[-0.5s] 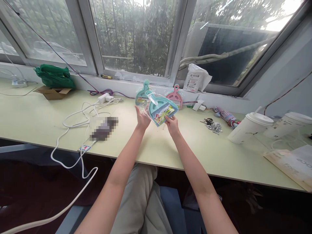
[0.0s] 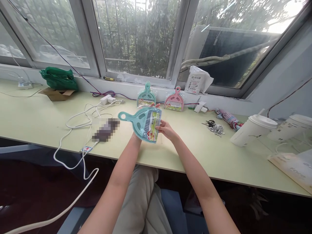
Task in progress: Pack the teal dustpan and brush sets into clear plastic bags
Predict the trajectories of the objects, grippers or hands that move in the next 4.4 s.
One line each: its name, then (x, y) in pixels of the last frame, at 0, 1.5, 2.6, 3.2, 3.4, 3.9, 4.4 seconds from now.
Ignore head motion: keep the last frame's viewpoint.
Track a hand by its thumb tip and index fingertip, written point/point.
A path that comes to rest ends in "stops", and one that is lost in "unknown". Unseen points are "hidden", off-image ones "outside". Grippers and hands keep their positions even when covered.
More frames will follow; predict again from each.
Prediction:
teal dustpan and brush set in clear bag: (146, 124) (166, 110) (153, 115) (159, 119) (158, 119) (160, 119) (164, 116)
left hand: (145, 111)/(153, 111) (161, 117)/(159, 113) (151, 119)/(150, 116) (154, 119)/(156, 121) (154, 119)/(155, 118) (156, 123)/(156, 119) (158, 116)/(153, 110)
right hand: (155, 127)/(153, 121) (167, 118)/(170, 115) (171, 124)/(171, 113) (169, 120)/(166, 121) (169, 120)/(166, 122) (169, 123)/(171, 117) (174, 121)/(175, 117)

